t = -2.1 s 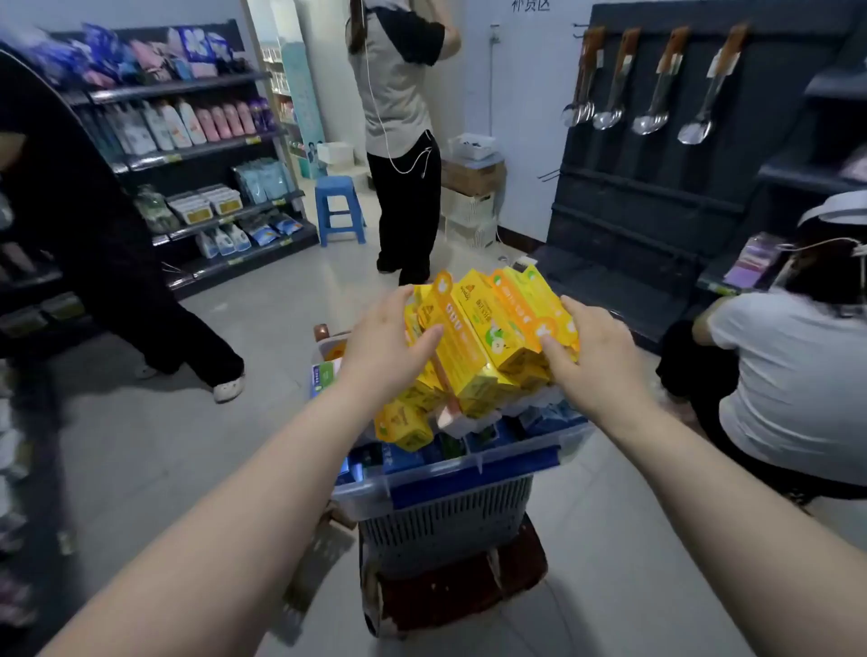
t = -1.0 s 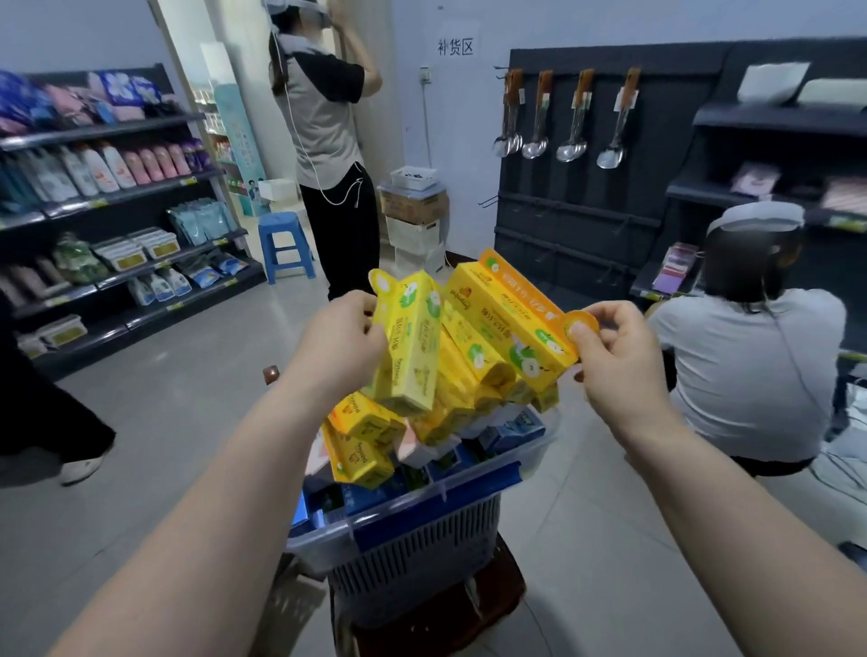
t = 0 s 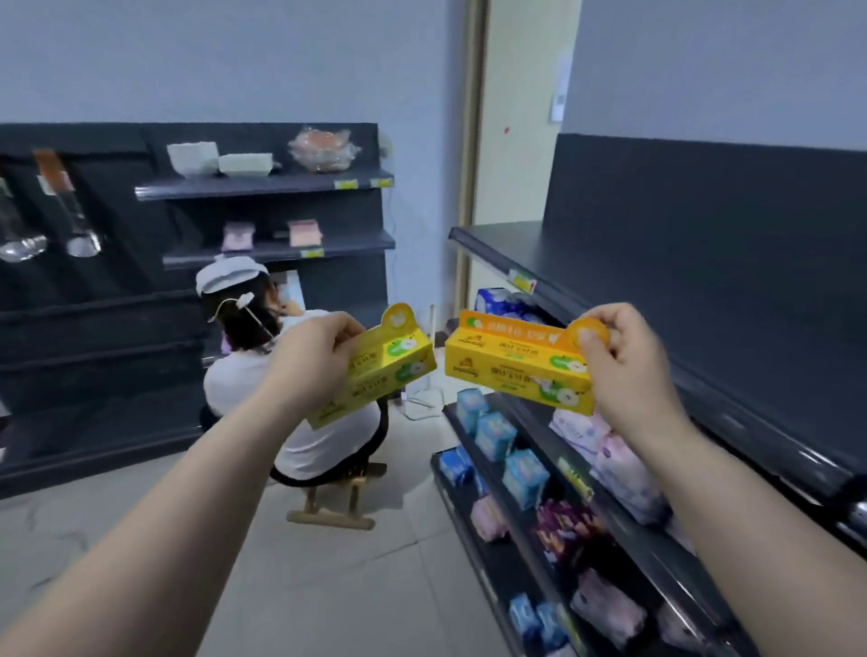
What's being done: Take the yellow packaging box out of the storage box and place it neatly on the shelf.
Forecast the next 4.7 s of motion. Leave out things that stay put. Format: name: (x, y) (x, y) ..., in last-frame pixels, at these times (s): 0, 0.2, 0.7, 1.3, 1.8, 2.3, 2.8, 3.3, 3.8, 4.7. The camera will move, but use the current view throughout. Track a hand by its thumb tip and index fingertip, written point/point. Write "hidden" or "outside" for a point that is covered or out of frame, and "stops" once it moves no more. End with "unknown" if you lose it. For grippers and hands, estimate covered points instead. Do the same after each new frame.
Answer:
yellow toothpaste box with yellow tab: (377, 367) (420, 306) (449, 263) (500, 236) (520, 227) (549, 233) (566, 231) (558, 223) (558, 223) hidden
yellow apple toothpaste box with orange tab: (520, 360) (548, 302) (550, 259) (563, 227) (563, 218) (570, 226) (582, 222) (579, 215) (579, 215) hidden
left hand: (350, 334)/(363, 332) (398, 274)/(410, 274) (428, 231)/(439, 234) (482, 207)/(489, 210) (506, 200)/(515, 204) (532, 226)/(546, 205) (550, 226)/(560, 204) (574, 212)/(587, 181) (649, 253)/(680, 221) outside
right hand: (581, 327)/(577, 326) (604, 281)/(599, 277) (599, 247)/(591, 244) (602, 212)/(597, 210) (596, 208)/(591, 204) (573, 233)/(588, 220) (587, 227)/(608, 211) (589, 218)/(615, 197) (677, 256)/(725, 226) outside

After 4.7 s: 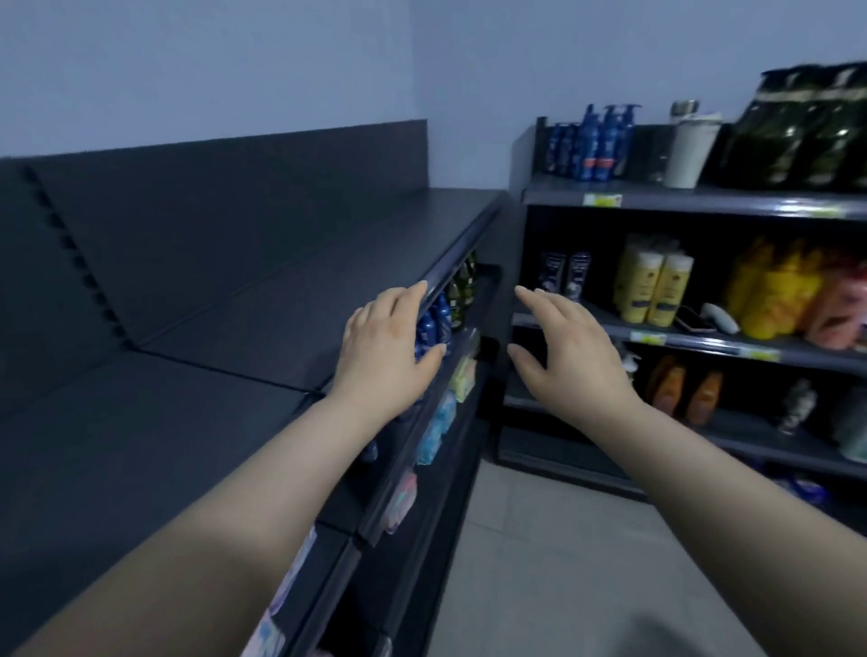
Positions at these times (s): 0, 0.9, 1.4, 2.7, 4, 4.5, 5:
left hand: (441, 339)/(420, 275) (737, 352)/(731, 299) outside outside outside outside outside
right hand: (509, 342)/(518, 281) (803, 372)/(831, 329) outside unknown

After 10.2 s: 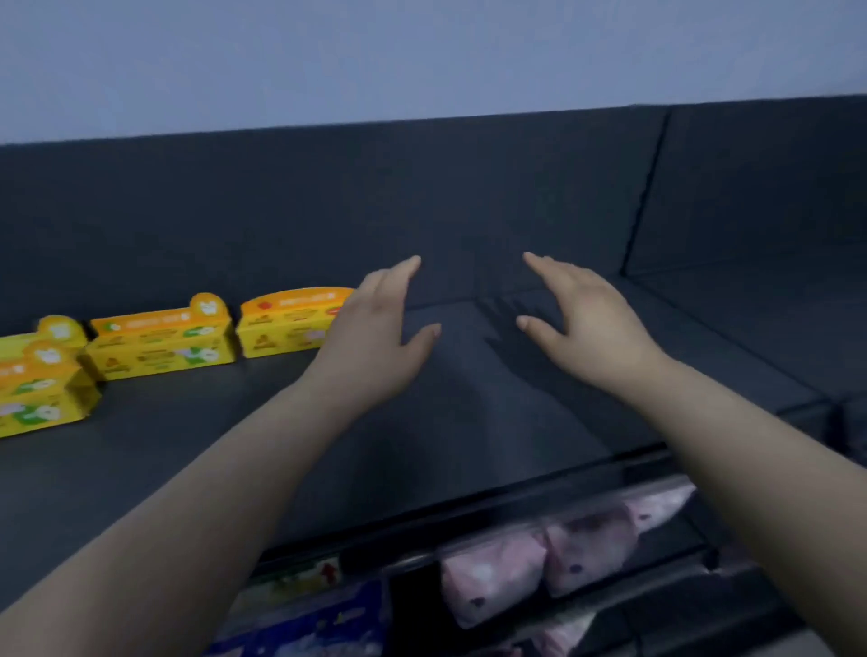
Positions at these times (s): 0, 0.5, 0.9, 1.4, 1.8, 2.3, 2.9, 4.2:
left hand: (437, 318)/(415, 246) outside/(841, 254) outside outside unknown
right hand: (520, 315)/(528, 248) outside outside outside unknown

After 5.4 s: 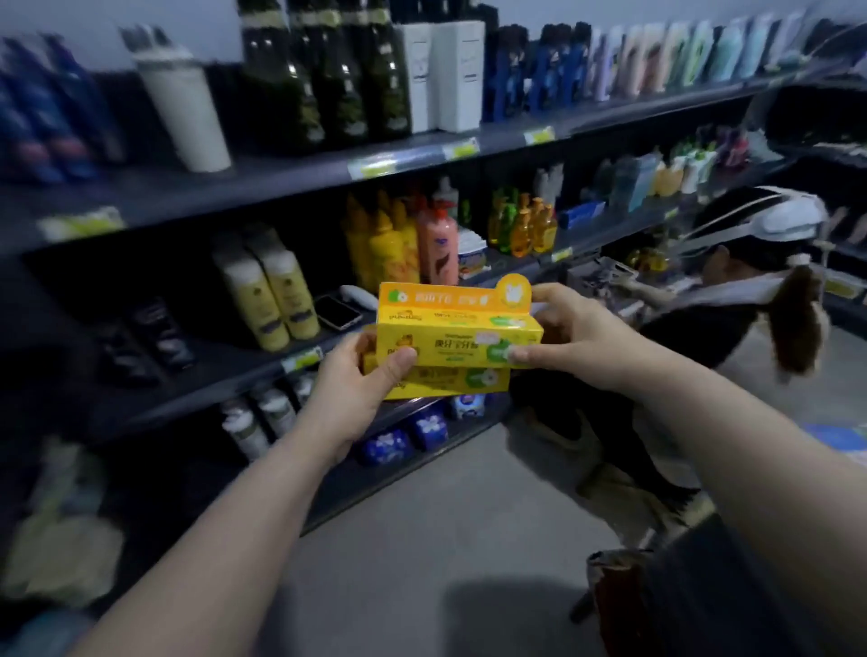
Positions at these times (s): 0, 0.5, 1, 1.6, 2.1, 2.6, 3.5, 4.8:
yellow apple toothpaste box with orange tab: (436, 375) outside hidden hidden hidden hidden hidden hidden
yellow apple toothpaste box with orange tab: (458, 322) (103, 366) hidden hidden hidden hidden hidden hidden
left hand: (412, 348)/(408, 337) outside unknown
right hand: (509, 359)/(511, 306) (180, 364)/(181, 331) unknown

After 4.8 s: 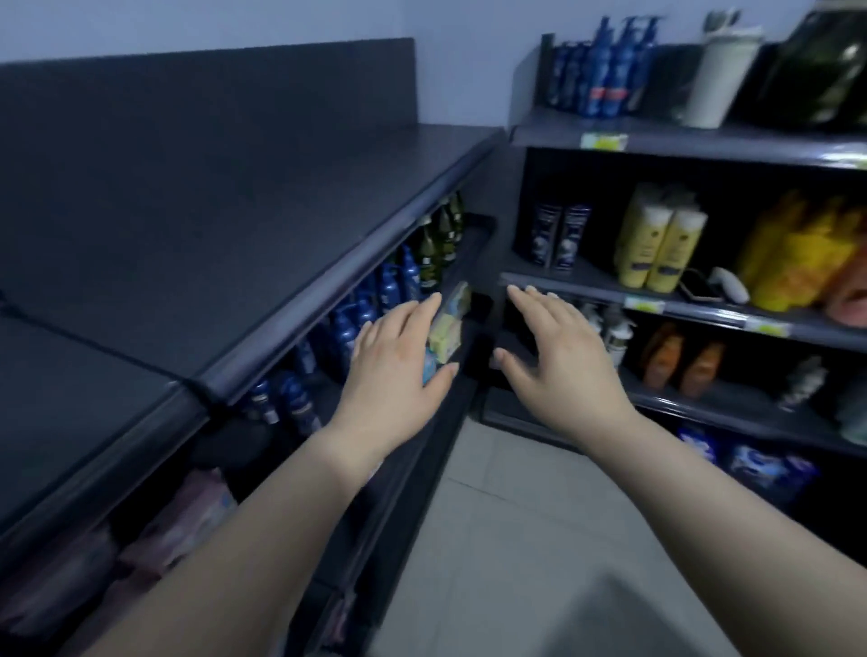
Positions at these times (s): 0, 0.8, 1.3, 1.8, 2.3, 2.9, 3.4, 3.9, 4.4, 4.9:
yellow toothpaste box with yellow tab: hidden hidden hidden hidden hidden hidden outside outside (592, 421) (242, 541)
yellow apple toothpaste box with orange tab: hidden hidden hidden hidden hidden hidden hidden outside (748, 421) (387, 444)
left hand: (452, 359)/(433, 288) outside outside unknown
right hand: (496, 349)/(512, 283) outside unknown

